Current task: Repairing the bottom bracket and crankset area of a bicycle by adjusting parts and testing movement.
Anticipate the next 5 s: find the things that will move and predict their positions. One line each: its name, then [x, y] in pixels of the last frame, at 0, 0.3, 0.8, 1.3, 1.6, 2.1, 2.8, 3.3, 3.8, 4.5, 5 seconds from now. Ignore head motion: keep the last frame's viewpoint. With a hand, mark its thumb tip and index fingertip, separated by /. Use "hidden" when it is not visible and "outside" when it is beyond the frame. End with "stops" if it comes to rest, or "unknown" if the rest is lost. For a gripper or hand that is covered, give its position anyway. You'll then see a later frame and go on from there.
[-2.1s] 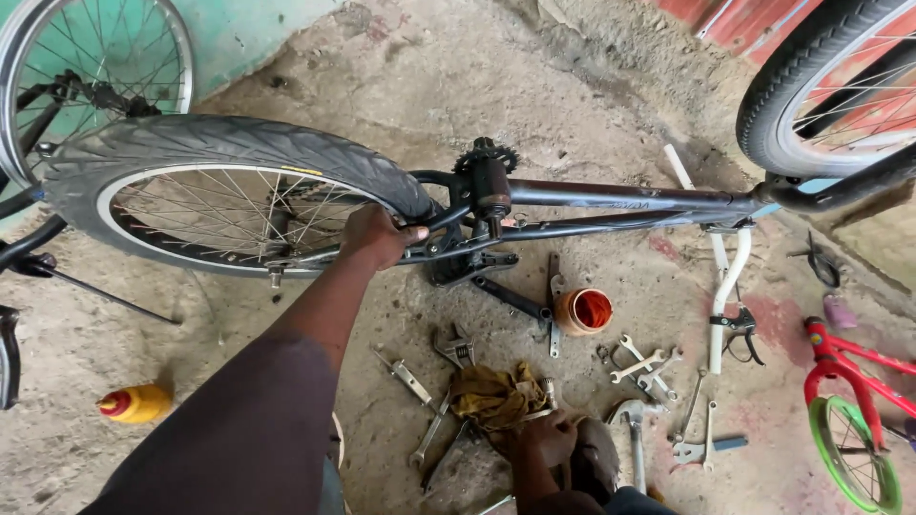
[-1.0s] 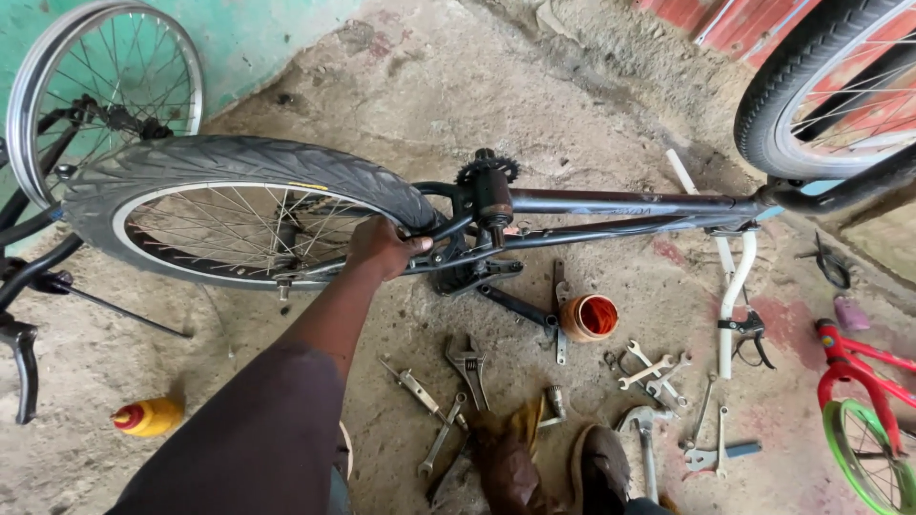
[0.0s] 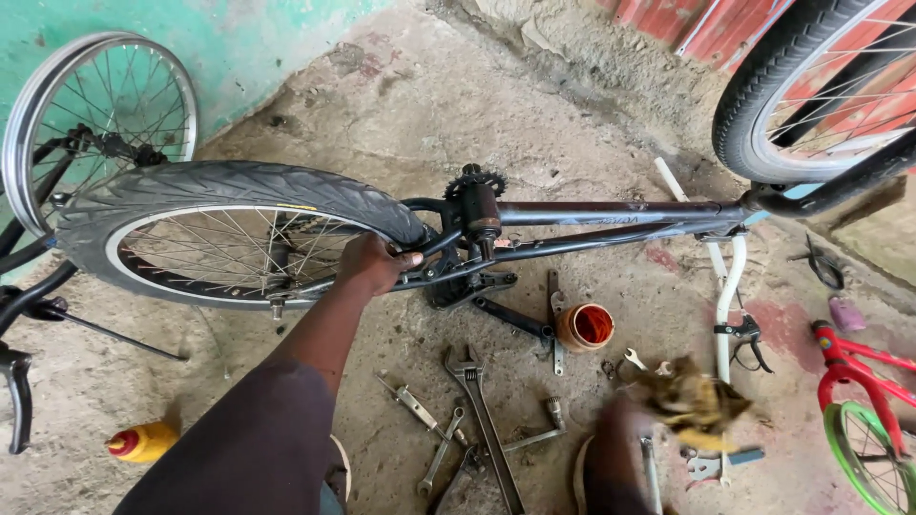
large adjustable wrench: [487, 425] [478, 401] [465, 368] [458, 337] [448, 324] [466, 323] [447, 293] [432, 279] [438, 276] [444, 269] [451, 268]
left hand: [417, 259]/[395, 270] [417, 261]/[390, 271] [417, 260]/[392, 270] [433, 177]/[434, 186] [428, 228]/[448, 182] [425, 235]/[427, 191] [420, 215]/[415, 196] [414, 207]/[416, 201] [413, 206]/[417, 203] stops
right hand: [581, 387]/[581, 394] [475, 430]/[492, 418] [450, 390]/[436, 413] [468, 335]/[433, 348] [454, 317]/[425, 339] [454, 328]/[433, 355] [457, 295]/[427, 321] [459, 278]/[419, 295] [463, 276]/[428, 290] [469, 269]/[429, 284] [469, 269]/[434, 291]

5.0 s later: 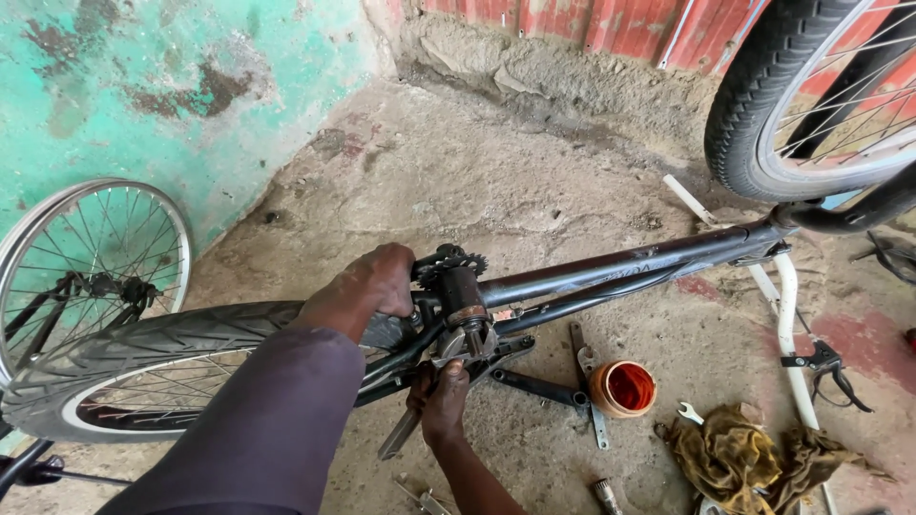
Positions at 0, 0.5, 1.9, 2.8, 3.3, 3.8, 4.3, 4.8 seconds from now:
large adjustable wrench: [435, 378] [435, 378] [391, 375] [466, 358] [428, 380] [471, 353] [428, 379] [462, 355]
left hand: [382, 301]/[395, 292] [387, 305]/[395, 280] [389, 303]/[399, 293] [385, 298]/[393, 293] [382, 297]/[393, 293] [401, 293]/[405, 282] stops
right hand: [466, 361]/[431, 390] [462, 364]/[436, 393] [435, 382]/[364, 405] [466, 364]/[459, 391] [459, 361]/[428, 390] [476, 345]/[463, 384] [465, 359]/[423, 391] [471, 346]/[457, 383]

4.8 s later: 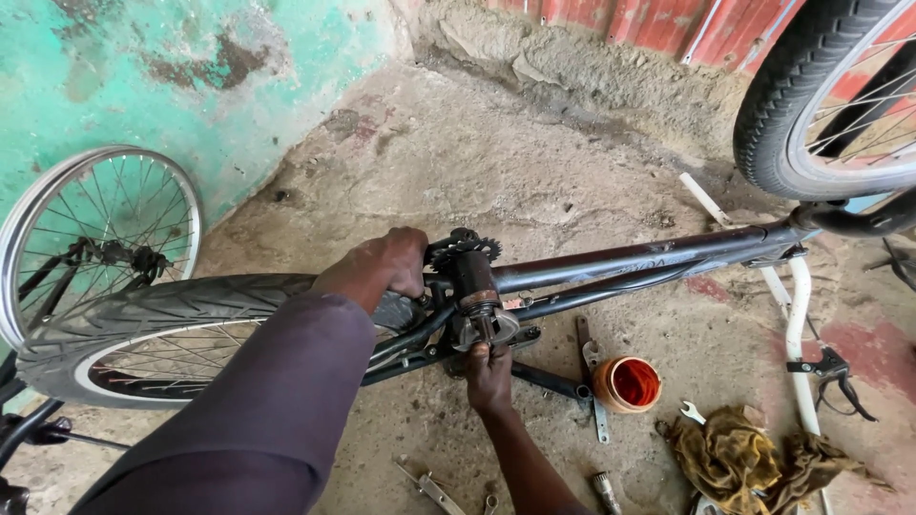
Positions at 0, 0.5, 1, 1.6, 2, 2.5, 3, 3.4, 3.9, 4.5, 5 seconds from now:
large adjustable wrench: [481, 340] [448, 362] [428, 343] [500, 430] [468, 485] stops
dark metal lock nut: hidden hidden hidden [483, 301] [483, 301] [476, 301] [481, 296] [476, 306] [472, 302] [474, 331] [475, 331]
left hand: [409, 281]/[411, 269] [405, 281]/[410, 271] [407, 287]/[411, 281] [400, 286]/[406, 281] [408, 289]/[406, 272] [395, 261]/[389, 247] [398, 256]/[394, 252] [393, 259]/[397, 228] [391, 253]/[394, 227] [395, 255]/[394, 220] [398, 259]/[397, 223]
right hand: [485, 335]/[469, 371] [477, 346]/[441, 379] [477, 350]/[406, 364] [493, 430]/[486, 453] [491, 367]/[499, 368] [466, 320]/[491, 315] [502, 307]/[467, 325] [502, 311]/[448, 338] [496, 309]/[462, 340] [435, 347]/[467, 354] [436, 352]/[460, 349]

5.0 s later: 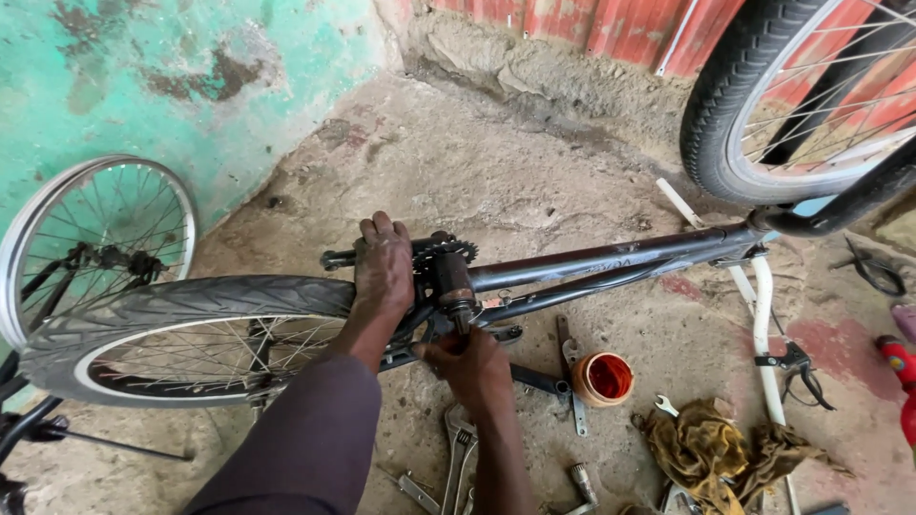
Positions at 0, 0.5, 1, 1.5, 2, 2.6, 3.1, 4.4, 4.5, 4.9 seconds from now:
black crank with chainring and spindle: [441, 249] [437, 246] [448, 252] [451, 249] [445, 248] [439, 250] [442, 250] [359, 415] stops
dark metal lock nut: [461, 335] [470, 339] hidden hidden hidden hidden hidden [470, 331] [473, 340] [475, 393]
black bearing cone: [457, 302] [457, 302] [462, 307] [462, 305] [467, 318] [466, 316] [468, 319] hidden hidden hidden
left hand: [388, 267]/[388, 232] [384, 267]/[387, 237] [388, 266]/[387, 235] [388, 267]/[388, 237] [391, 267]/[391, 238] [392, 269]/[391, 238] [397, 273]/[393, 236] [421, 248]/[416, 237] [418, 251]/[423, 251] [397, 415]/[423, 380]
right hand: [423, 353]/[446, 352] [458, 341]/[474, 331] [448, 318]/[481, 316] [451, 317]/[478, 316] [454, 327]/[479, 320] [452, 319]/[477, 317] [453, 315]/[480, 315] [481, 339]/[484, 349] [483, 339]/[481, 346] [499, 413]/[470, 418]

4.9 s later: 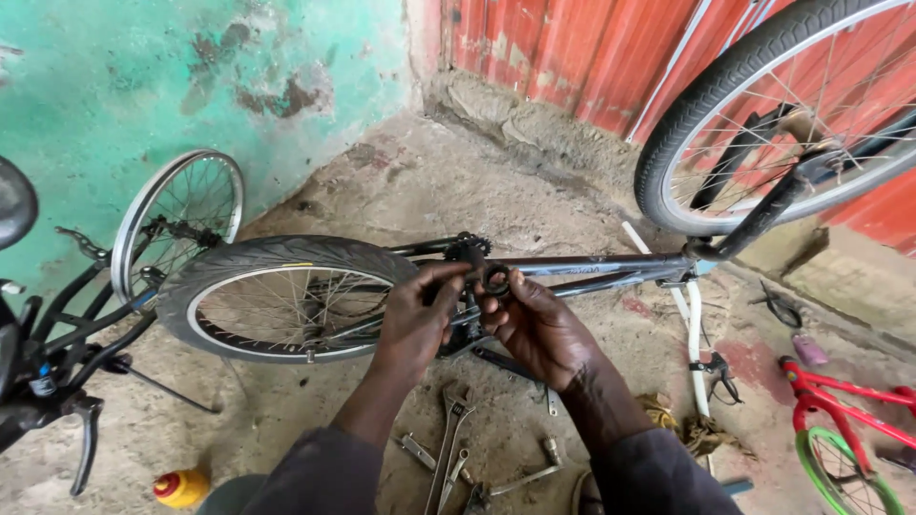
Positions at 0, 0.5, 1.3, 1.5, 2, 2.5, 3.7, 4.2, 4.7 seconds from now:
left hand: [452, 282]/[465, 272] [499, 281]/[500, 267] [479, 269]/[486, 270] [480, 269]/[484, 266] [478, 266]/[489, 270] [473, 266]/[484, 279] [471, 270]/[483, 282] [471, 270]/[486, 275] [469, 267]/[484, 270]
right hand: [514, 272]/[498, 274] [514, 270]/[493, 262] [515, 263]/[508, 258] [514, 263]/[507, 260] [513, 261]/[507, 259] [528, 260]/[511, 253] [484, 288]/[499, 262] [483, 288]/[500, 262] [483, 283]/[501, 255]

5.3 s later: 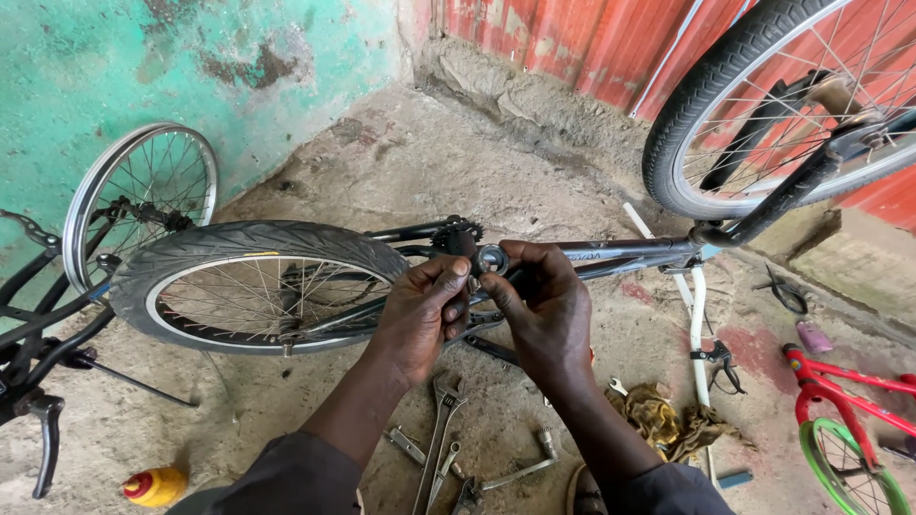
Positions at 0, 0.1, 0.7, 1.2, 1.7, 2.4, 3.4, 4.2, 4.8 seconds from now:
silver washer: [491, 260] [495, 257] [489, 264] [485, 267] [452, 263] [415, 241] hidden hidden hidden
black bearing cone: [524, 283] [526, 280] [520, 283] [515, 287] [512, 292] [539, 279] [478, 290] [471, 275] [469, 273]
left hand: [457, 264]/[476, 271] [458, 264]/[476, 273] [461, 266]/[482, 269] [469, 269]/[485, 271] [440, 251]/[452, 266] [396, 233]/[410, 249] [312, 181]/[315, 216] [325, 186]/[324, 216] [332, 184]/[330, 214]
right hand: [484, 279]/[504, 248] [488, 277]/[507, 247] [478, 282]/[504, 258] [476, 282]/[502, 261] [480, 300]/[502, 265] [518, 286]/[523, 264] [495, 285]/[469, 298] [464, 283]/[466, 298] [466, 282]/[459, 299]

